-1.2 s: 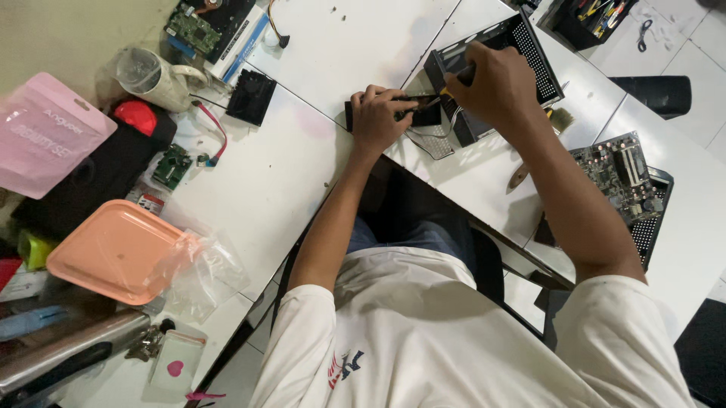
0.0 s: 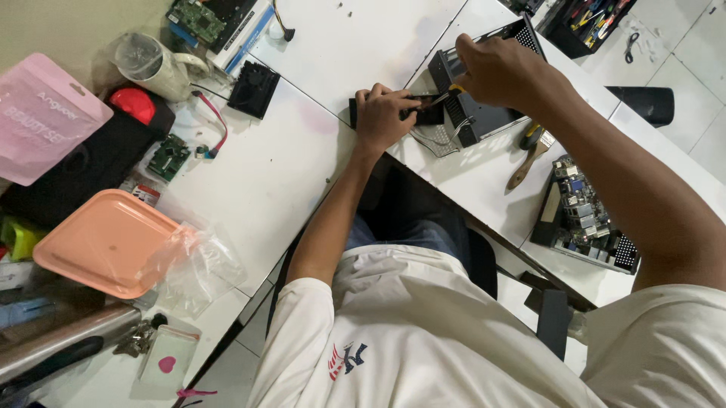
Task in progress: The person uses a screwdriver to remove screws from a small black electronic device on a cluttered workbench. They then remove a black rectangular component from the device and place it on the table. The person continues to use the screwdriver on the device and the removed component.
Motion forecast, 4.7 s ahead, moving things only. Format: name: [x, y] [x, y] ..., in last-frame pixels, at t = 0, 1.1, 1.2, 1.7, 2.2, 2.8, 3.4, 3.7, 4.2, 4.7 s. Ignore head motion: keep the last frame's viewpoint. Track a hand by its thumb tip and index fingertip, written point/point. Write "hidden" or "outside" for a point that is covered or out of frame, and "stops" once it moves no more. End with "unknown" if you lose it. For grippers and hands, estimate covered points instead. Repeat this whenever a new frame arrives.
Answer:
small black rectangular component: [399, 112] [401, 110] [401, 108] [400, 111] [399, 110] [417, 113] stops
left hand: [415, 112]/[420, 103] [415, 110]/[421, 104] [415, 111]/[421, 103] [417, 108]/[421, 101] [445, 95]/[446, 95] [427, 132]/[421, 104] [428, 131]/[426, 105] stops
right hand: [461, 79]/[470, 60] [448, 85]/[461, 69] [448, 82]/[462, 57] [429, 94]/[423, 77] [434, 83]/[445, 62] [469, 73]/[462, 79] [451, 90]/[445, 72] [457, 77]/[464, 66] [453, 66]/[473, 58] [450, 93]/[440, 79]

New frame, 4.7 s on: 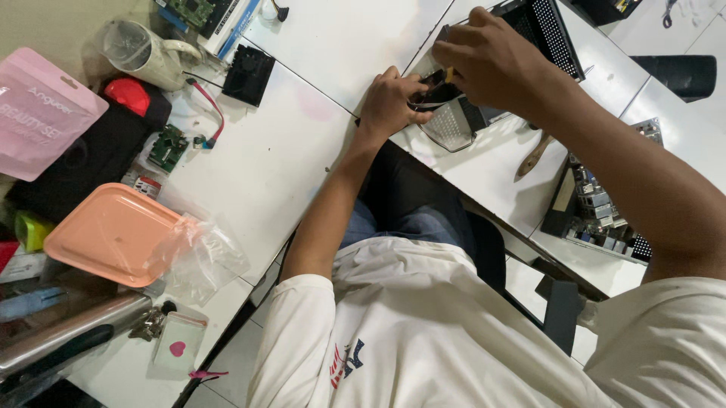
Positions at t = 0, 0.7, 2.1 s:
left hand: [431, 117]/[429, 88] [432, 119]/[428, 87] [448, 91]/[447, 81]
right hand: [449, 75]/[437, 60] [459, 57]/[460, 49] [469, 77]/[443, 66]

